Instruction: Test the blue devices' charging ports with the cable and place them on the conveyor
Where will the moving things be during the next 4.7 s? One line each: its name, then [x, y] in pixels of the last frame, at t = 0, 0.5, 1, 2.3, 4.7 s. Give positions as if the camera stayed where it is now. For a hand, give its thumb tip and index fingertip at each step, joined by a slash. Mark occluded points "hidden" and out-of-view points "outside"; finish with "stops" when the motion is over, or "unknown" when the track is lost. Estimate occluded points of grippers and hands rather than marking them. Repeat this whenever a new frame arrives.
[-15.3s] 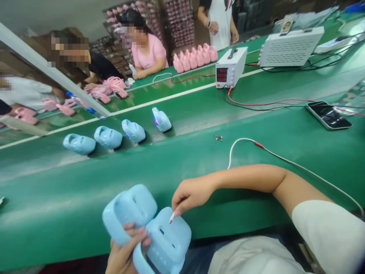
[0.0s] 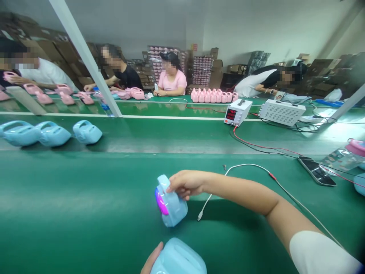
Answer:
light blue device with handle: [171, 202] [176, 162] [177, 161] [177, 161] [165, 160]
light blue device with handle: hidden hidden [171, 238] hidden [167, 195]
right hand: [164, 194]/[176, 188] [173, 160]/[178, 159] [190, 175]/[190, 173] [179, 176]/[184, 175] [185, 145]/[186, 145]

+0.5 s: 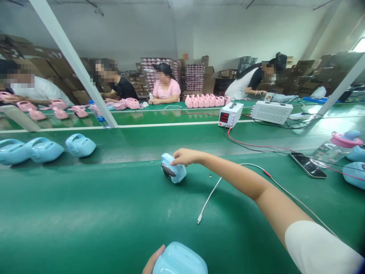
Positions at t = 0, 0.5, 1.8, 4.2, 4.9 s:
light blue device with handle: [173, 168] [174, 167] [174, 167] [163, 167] [169, 143]
light blue device with handle: hidden [172, 244] hidden [166, 201] [166, 201]
right hand: [170, 166]/[175, 165] [187, 179]/[187, 177] [177, 181]/[181, 180] [181, 151]/[182, 151] [168, 177]/[174, 174]

